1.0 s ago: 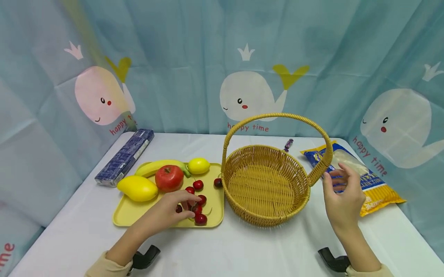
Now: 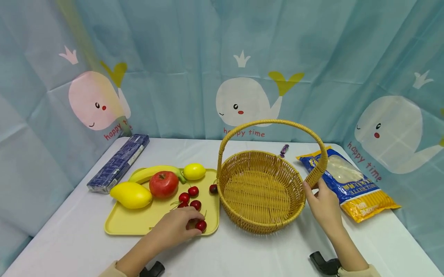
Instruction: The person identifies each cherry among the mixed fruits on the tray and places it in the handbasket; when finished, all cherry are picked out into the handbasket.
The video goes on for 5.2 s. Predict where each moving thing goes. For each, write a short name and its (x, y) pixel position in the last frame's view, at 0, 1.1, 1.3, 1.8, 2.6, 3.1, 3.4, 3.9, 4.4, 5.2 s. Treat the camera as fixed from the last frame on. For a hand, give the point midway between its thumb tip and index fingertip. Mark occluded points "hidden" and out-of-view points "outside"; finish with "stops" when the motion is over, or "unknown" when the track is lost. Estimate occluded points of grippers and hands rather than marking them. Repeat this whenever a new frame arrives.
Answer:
red cherry: (201, 226) (206, 219) (215, 204) (255, 192) (267, 204) (264, 211) stops
left hand: (198, 229) (204, 221) (213, 207) (251, 195) (265, 210) (262, 216) (262, 218) (262, 208) (211, 200) (167, 218)

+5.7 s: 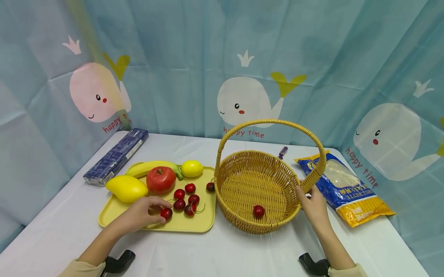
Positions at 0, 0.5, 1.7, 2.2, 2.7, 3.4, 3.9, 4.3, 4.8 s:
red cherry: (166, 214) (165, 215) (224, 190) (250, 189) (248, 196) (246, 200) stops
left hand: (164, 216) (164, 218) (221, 193) (249, 192) (247, 200) (245, 202) (236, 183) (201, 185) (178, 205)

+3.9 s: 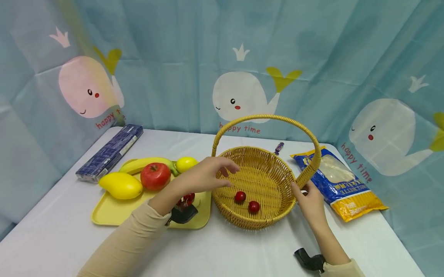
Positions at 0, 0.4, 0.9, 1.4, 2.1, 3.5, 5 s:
red cherry: (175, 202) (175, 202) (175, 202) (173, 203) (174, 197) (251, 185) (248, 197)
left hand: (231, 180) (195, 182) (172, 202) (170, 205) (172, 200) (251, 188) (251, 195)

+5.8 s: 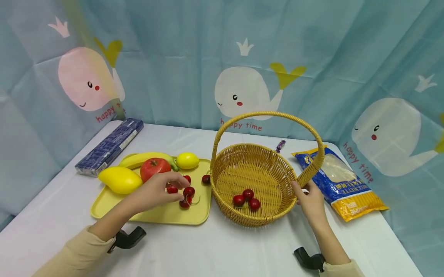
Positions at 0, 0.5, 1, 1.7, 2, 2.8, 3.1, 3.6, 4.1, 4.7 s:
red cherry: (185, 202) (185, 202) (185, 202) (186, 200) (190, 193) (239, 178) (244, 177) (242, 184) (240, 188) (238, 188)
left hand: (181, 194) (178, 203) (183, 206) (182, 203) (188, 195) (237, 181) (242, 181) (238, 187) (238, 189) (215, 178)

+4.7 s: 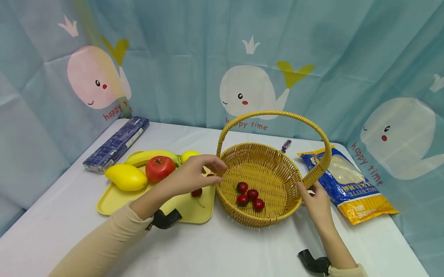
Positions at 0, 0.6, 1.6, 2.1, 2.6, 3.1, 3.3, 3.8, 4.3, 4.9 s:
red cherry: (196, 192) (196, 192) (197, 195) (192, 185) (206, 179) (243, 183) (253, 185) (266, 190) (266, 197) (263, 198)
left hand: (219, 177) (192, 189) (196, 196) (190, 187) (205, 181) (243, 185) (253, 188) (267, 194) (265, 200) (263, 191)

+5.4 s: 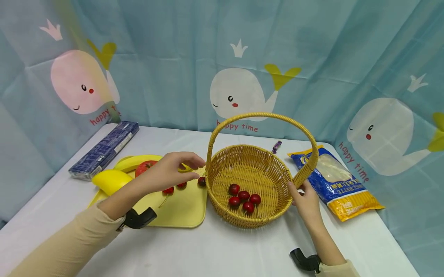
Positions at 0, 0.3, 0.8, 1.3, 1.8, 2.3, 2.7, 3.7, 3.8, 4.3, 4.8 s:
red cherry: (181, 184) (181, 184) (181, 184) (183, 186) (185, 187) (196, 179) (221, 183) (228, 192) (228, 193) (227, 196) (225, 197)
left hand: (198, 173) (178, 175) (181, 180) (181, 186) (184, 189) (196, 182) (219, 187) (226, 196) (226, 197) (228, 197) (211, 182)

